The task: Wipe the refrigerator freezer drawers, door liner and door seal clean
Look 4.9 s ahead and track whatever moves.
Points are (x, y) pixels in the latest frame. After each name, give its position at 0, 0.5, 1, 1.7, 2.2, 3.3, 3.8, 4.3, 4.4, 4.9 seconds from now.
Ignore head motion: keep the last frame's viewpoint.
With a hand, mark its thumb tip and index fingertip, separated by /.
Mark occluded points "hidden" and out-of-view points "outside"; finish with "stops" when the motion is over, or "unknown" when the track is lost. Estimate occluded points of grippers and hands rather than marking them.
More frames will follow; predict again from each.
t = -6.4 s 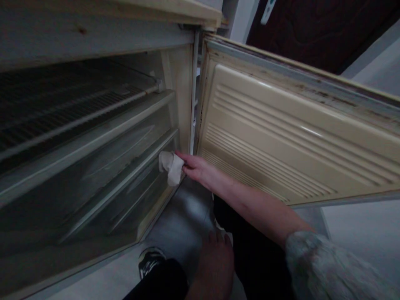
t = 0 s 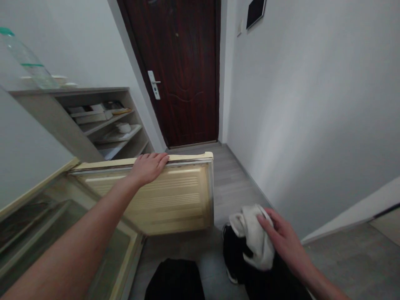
white cleaning cloth: (253, 233) (201, 154) (190, 156) (117, 174) (123, 166) (204, 148) (208, 201) (207, 156) (198, 155) (185, 161)
cream ribbed freezer door: (161, 196) (162, 195) (162, 195) (172, 194) (172, 194) hidden hidden (151, 178) stops
left hand: (166, 158)/(166, 156) (166, 157)/(166, 155) (161, 155)/(164, 155) (213, 224)/(216, 227) (211, 224)/(213, 227) unknown
right hand: (257, 214)/(252, 212) (186, 168)/(186, 168) (187, 165)/(182, 166) (86, 168)/(85, 172) (100, 186)/(106, 190) (202, 162)/(198, 160) (204, 196)/(203, 197) (197, 159)/(192, 154) (192, 157)/(187, 153) (170, 169)/(167, 165)

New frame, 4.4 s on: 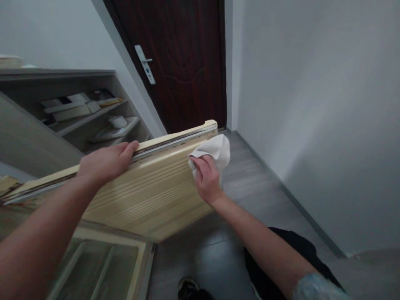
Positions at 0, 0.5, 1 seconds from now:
white cleaning cloth: (212, 154) (191, 164) (111, 210)
right hand: (202, 159)/(194, 152) (171, 178)/(166, 172) (59, 234)/(61, 231)

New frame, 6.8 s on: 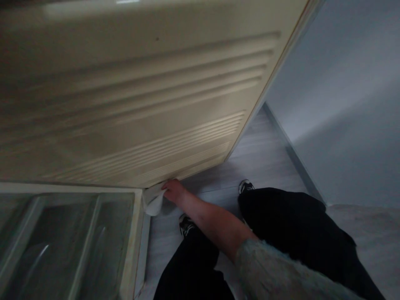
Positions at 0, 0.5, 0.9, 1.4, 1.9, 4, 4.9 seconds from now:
white cleaning cloth: (154, 199) (199, 184) (262, 163) hidden outside (271, 184) hidden
cream ribbed freezer door: hidden hidden (136, 135) (136, 135) (136, 135) (124, 159) (174, 158)

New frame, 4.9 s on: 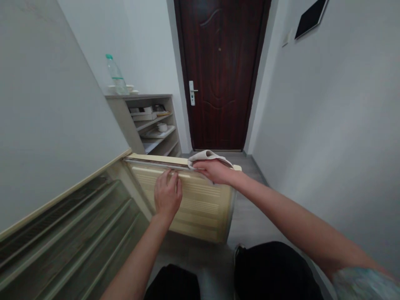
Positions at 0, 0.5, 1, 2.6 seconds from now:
white cleaning cloth: (208, 158) (159, 153) (147, 156) outside
cream ribbed freezer door: (188, 200) (200, 201) (197, 202) (134, 251)
right hand: (191, 171)/(191, 175) (143, 165)/(145, 168) (140, 164)/(140, 168) outside

